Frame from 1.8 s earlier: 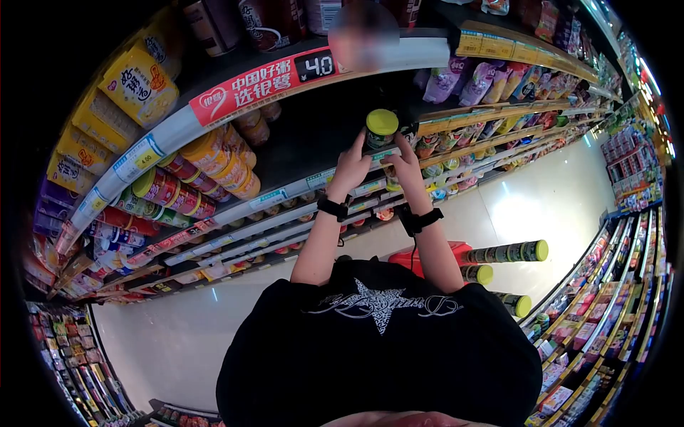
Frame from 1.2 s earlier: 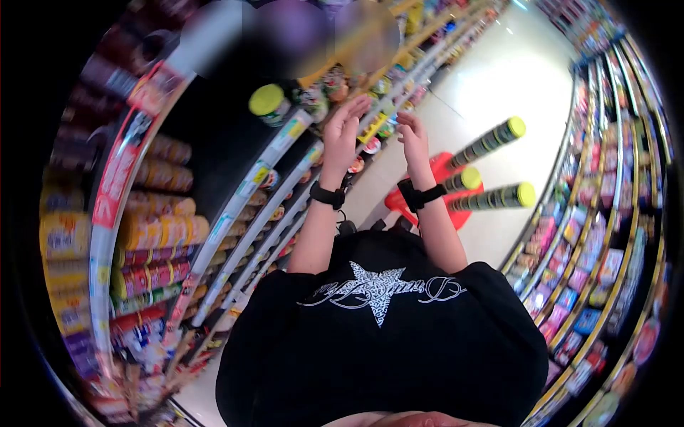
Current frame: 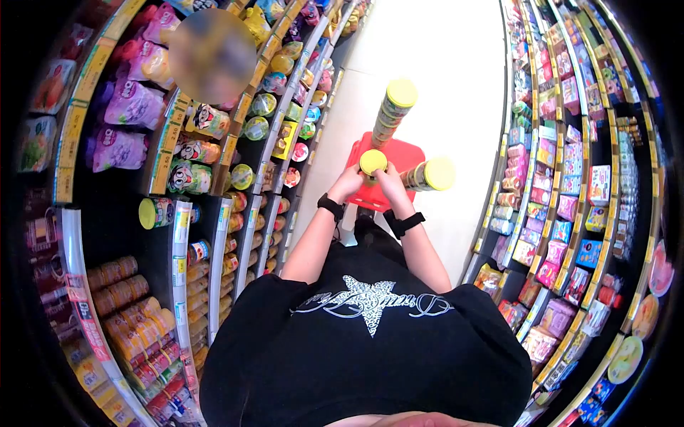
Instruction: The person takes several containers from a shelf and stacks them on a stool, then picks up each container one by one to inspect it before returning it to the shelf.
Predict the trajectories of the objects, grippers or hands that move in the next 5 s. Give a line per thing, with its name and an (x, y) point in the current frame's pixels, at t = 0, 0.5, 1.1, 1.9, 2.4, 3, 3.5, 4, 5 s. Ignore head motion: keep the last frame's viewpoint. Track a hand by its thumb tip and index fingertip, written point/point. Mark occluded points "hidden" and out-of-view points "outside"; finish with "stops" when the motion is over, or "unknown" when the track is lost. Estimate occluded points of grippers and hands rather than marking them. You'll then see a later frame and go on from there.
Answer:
green jar with yellow lid: (373, 164) (305, 133) (156, 217) (135, 212) stops
green jar with yellow lid: (436, 174) (436, 174) (436, 174) (436, 174) (436, 174) (436, 174) (436, 174) (439, 176) (256, 169)
left hand: (365, 174)/(371, 163) (295, 160)/(291, 135) (173, 249)/(139, 235) (148, 239)/(126, 227) (153, 250)/(135, 236) (200, 192)/(179, 167) (394, 161)/(401, 139) (428, 190)/(438, 164) (274, 190)/(238, 151)
right hand: (374, 170)/(377, 161) (319, 152)/(320, 121) (179, 241)/(154, 207) (145, 234)/(130, 206) (154, 234)/(141, 215) (243, 164)/(229, 144) (456, 160)/(459, 140) (440, 196)/(451, 174) (276, 189)/(279, 137)

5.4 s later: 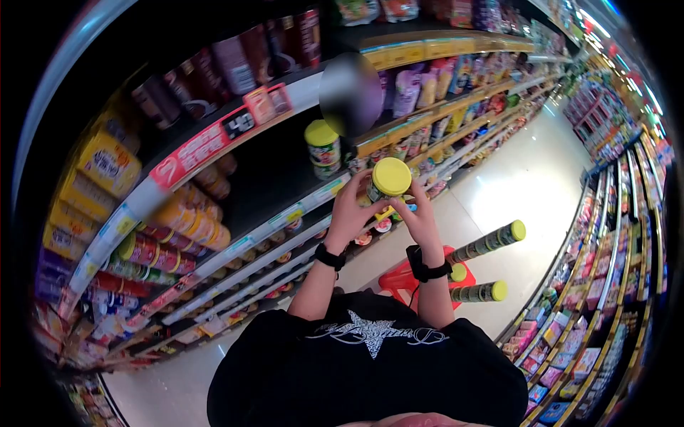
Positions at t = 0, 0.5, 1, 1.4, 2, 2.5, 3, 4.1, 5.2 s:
green jar with yellow lid: (327, 168) (327, 168) (327, 168) (327, 168) (326, 163) (315, 146) (310, 149) stops
green jar with yellow lid: (323, 142) (323, 142) (323, 142) (323, 142) (325, 149) (311, 132) stops
green jar with yellow lid: (389, 180) (319, 144) (316, 124) (318, 124) (322, 121) (307, 114) stops
green jar with yellow lid: (495, 291) (495, 291) (495, 291) (495, 291) (495, 291) (495, 291) (495, 291) (498, 292) (506, 241)
left hand: (388, 203)/(370, 169) (321, 166)/(301, 141) (319, 135)/(296, 119) (321, 135)/(298, 118) (324, 174)/(314, 154) (313, 153)/(308, 134) (351, 168)/(343, 138) (497, 285)/(504, 277) (497, 245)/(507, 222)
right hand: (392, 202)/(404, 175) (330, 162)/(342, 132) (324, 132)/(335, 110) (326, 134)/(339, 110) (330, 174)/(336, 157) (318, 156)/(315, 141) (366, 171)/(358, 159) (503, 298)/(511, 298) (500, 251)/(515, 235)

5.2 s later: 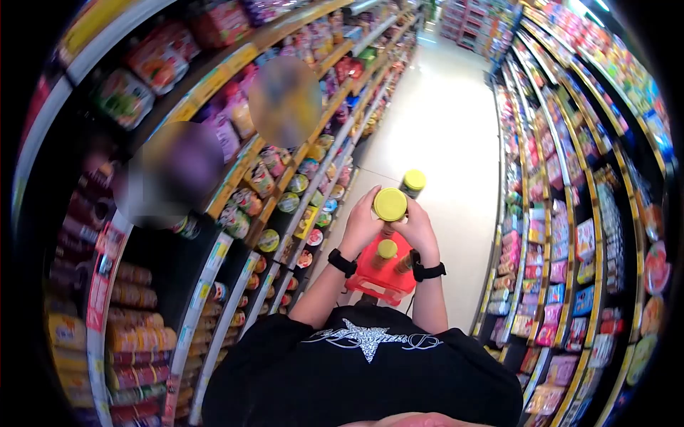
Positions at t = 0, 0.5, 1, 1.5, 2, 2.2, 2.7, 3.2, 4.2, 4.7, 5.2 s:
green jar with yellow lid: (390, 206) (272, 224) (204, 247) (201, 236) (195, 234) (195, 233) (190, 228) (185, 225) (192, 229) stops
left hand: (382, 216)/(379, 187) (269, 238)/(252, 213) (204, 265)/(183, 249) (194, 255)/(181, 242) (196, 252)/(184, 239) (197, 251)/(185, 239) (194, 246)/(186, 233) (187, 242)/(180, 228) (333, 199)/(333, 183) (403, 190)/(400, 179) (411, 198)/(404, 172)
right hand: (388, 220)/(397, 194) (278, 239)/(278, 209) (213, 257)/(206, 231) (204, 248)/(202, 219) (202, 252)/(198, 225) (200, 255)/(198, 229) (195, 249)/(193, 229) (189, 242)/(189, 226) (365, 194)/(359, 186) (438, 192)/(434, 188) (421, 196)/(425, 181)

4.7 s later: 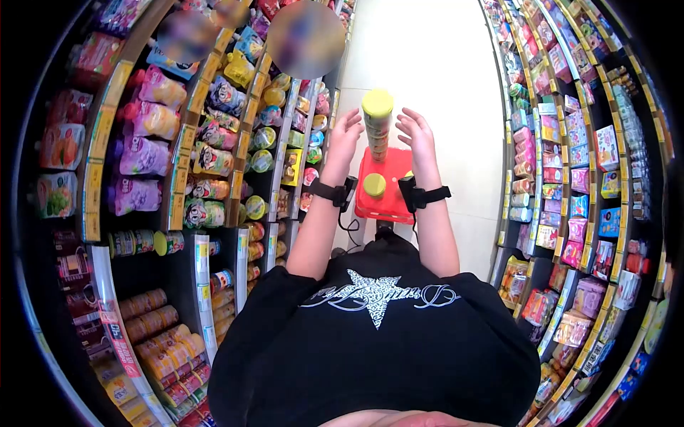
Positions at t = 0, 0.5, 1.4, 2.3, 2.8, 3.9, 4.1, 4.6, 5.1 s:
green jar with yellow lid: (377, 108) (376, 107) (184, 194) (156, 251) (151, 254) (150, 247) stops
green jar with yellow lid: (377, 127) (377, 127) (377, 127) (377, 127) (377, 127) (377, 127) (377, 127) (374, 119) (299, 110)
left hand: (360, 125)/(356, 110) (375, 129)/(361, 98) (182, 223)/(160, 218) (152, 262)/(143, 259) (150, 265)/(143, 269) (344, 125)/(344, 116) (362, 129)/(358, 117) (365, 135)/(361, 109) (307, 128)/(280, 110)
right hand: (407, 116)/(404, 109) (388, 125)/(391, 102) (192, 212)/(187, 186) (154, 257)/(137, 241) (157, 253)/(144, 242) (383, 115)/(387, 105) (388, 129)/(396, 116) (381, 130)/(388, 111) (313, 120)/(319, 98)

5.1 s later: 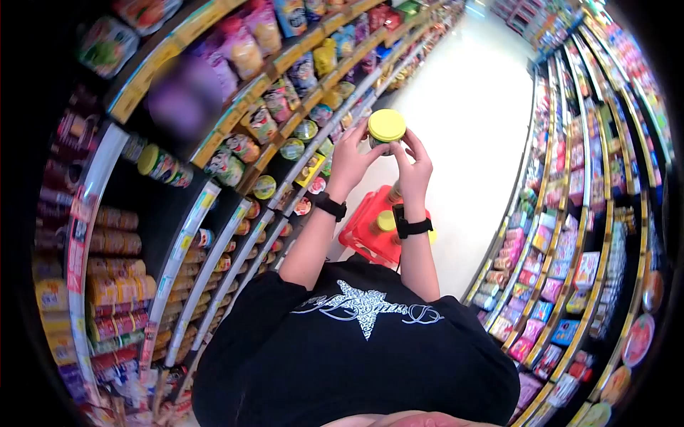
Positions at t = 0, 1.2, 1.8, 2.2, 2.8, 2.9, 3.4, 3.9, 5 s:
green jar with yellow lid: (157, 163) (157, 163) (157, 163) (171, 171) (164, 164) stops
green jar with yellow lid: (386, 129) (135, 170) (144, 169) (157, 163) (149, 159) (147, 159) (140, 155) stops
green jar with yellow lid: (430, 235) (430, 235) (430, 235) (430, 235) (430, 235) (430, 235) (430, 235) hidden (419, 225)
left hand: (386, 148)/(369, 119) (139, 177)/(128, 174) (147, 177)/(139, 172) (175, 191)/(171, 181) (165, 181)/(162, 168) (168, 182)/(165, 168) (186, 165)/(185, 161) (344, 166)/(348, 159) (414, 222)/(422, 219)
right hand: (394, 144)/(406, 129) (140, 167)/(142, 150) (153, 168)/(151, 151) (171, 195)/(172, 176) (162, 185)/(162, 175) (164, 183)/(163, 175) (208, 176)/(205, 172) (378, 163)/(371, 159) (434, 224)/(429, 220)

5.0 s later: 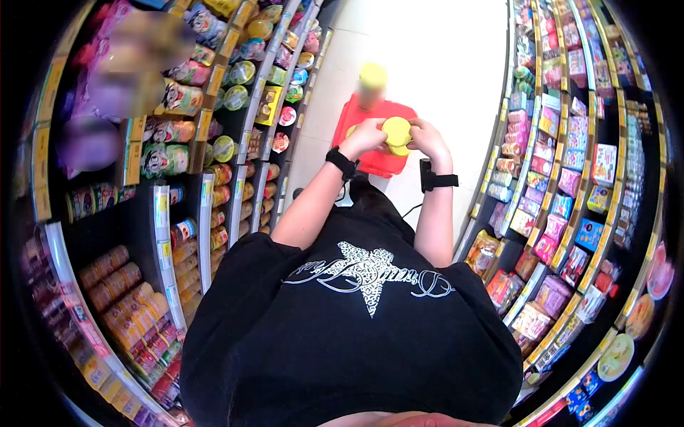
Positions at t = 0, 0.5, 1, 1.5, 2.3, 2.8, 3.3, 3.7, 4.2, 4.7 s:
green jar with yellow lid: (397, 133) (254, 121) (126, 232) (120, 245) (124, 215) (125, 212) (128, 208) (129, 204) (132, 199) (132, 199)
left hand: (386, 134)/(395, 128) (262, 128)/(251, 97) (152, 225)/(128, 205) (139, 237)/(117, 228) (139, 223)/(127, 211) (137, 224)/(125, 210) (136, 226)/(126, 212) (139, 223)/(122, 213) (132, 199)/(121, 188) (305, 98)/(311, 81)
right hand: (413, 130)/(407, 125) (291, 121)/(283, 91) (153, 211)/(134, 185) (139, 231)/(117, 214) (114, 215)/(116, 189) (115, 214)/(116, 193) (128, 214)/(122, 191) (138, 212)/(127, 189) (183, 163)/(183, 153) (368, 93)/(363, 85)

